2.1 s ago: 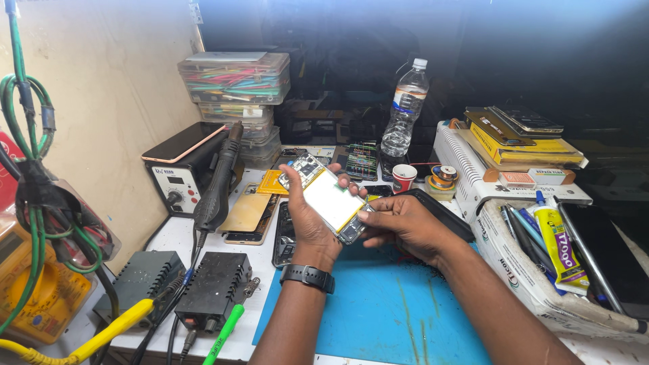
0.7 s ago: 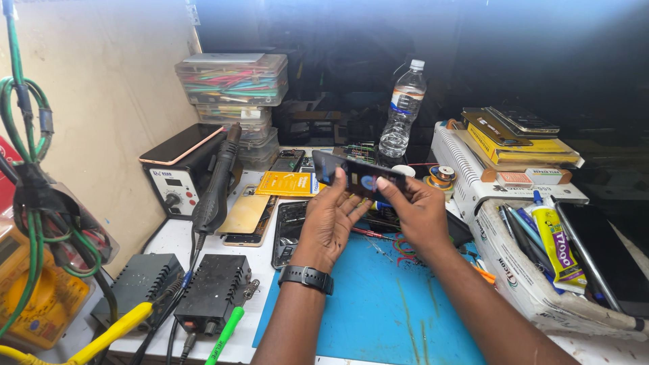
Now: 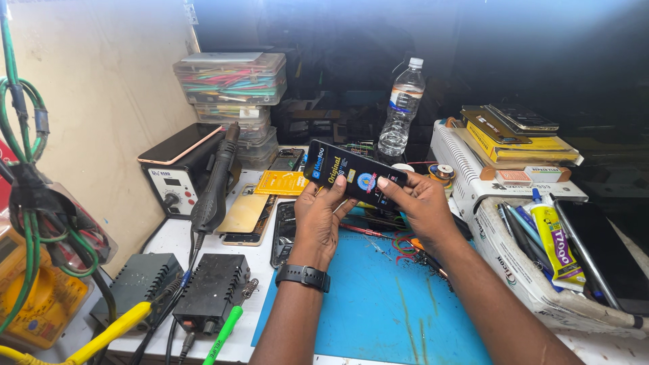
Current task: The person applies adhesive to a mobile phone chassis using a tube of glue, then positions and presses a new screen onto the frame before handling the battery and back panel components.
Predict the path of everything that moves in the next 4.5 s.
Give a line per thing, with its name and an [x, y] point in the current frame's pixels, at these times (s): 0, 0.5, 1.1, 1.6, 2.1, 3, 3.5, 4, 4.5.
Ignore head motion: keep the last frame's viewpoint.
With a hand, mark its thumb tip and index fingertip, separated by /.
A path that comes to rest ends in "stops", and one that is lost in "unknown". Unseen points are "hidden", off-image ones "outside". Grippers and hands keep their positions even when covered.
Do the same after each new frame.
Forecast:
opened smartphone with new Meetoo screen: [356, 177] [365, 179] [369, 189] [372, 188] [422, 154] [408, 159] [407, 160] [406, 160] [395, 171]
phone mid-frame with black graphite sheet: [286, 233] [286, 233] [286, 233] [286, 233] [286, 233] [300, 209] [285, 190] [282, 187] [340, 173]
left hand: [344, 178]/[339, 172] [355, 179]/[352, 170] [365, 192]/[361, 176] [367, 189]/[364, 177] [242, 175]/[270, 177] [303, 214]/[282, 201] [286, 185]/[279, 188] [273, 181]/[276, 183] [304, 168]/[318, 157]
right hand: [381, 183]/[375, 177] [382, 186]/[379, 174] [383, 188]/[381, 180] [380, 194]/[378, 188] [426, 159]/[419, 161] [412, 163]/[406, 167] [411, 164]/[406, 169] [410, 164]/[405, 170] [401, 171]/[394, 177]

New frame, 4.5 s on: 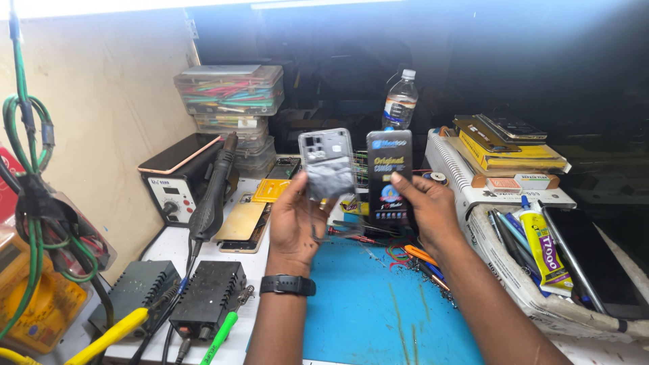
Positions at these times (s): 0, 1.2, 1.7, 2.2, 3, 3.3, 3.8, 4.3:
opened smartphone with new Meetoo screen: [389, 177] [356, 208] [346, 197] [333, 206] [353, 221] [364, 227] stops
phone mid-frame with black graphite sheet: [331, 182] [371, 200] [378, 202] [395, 191] [381, 206] [366, 219] stops
left hand: [300, 175]/[315, 164] [353, 189]/[357, 188] [337, 190]/[349, 179] [316, 174]/[329, 178] [310, 180]/[372, 190] [314, 182]/[380, 190] [315, 179]/[384, 192] [330, 180]/[387, 196]
right hand: [396, 178]/[389, 184] [395, 179]/[389, 187] [403, 178]/[391, 183] [422, 169]/[407, 169] [402, 178]/[391, 178] [385, 189]/[373, 191] [378, 202]/[377, 199] [378, 193]/[381, 182]

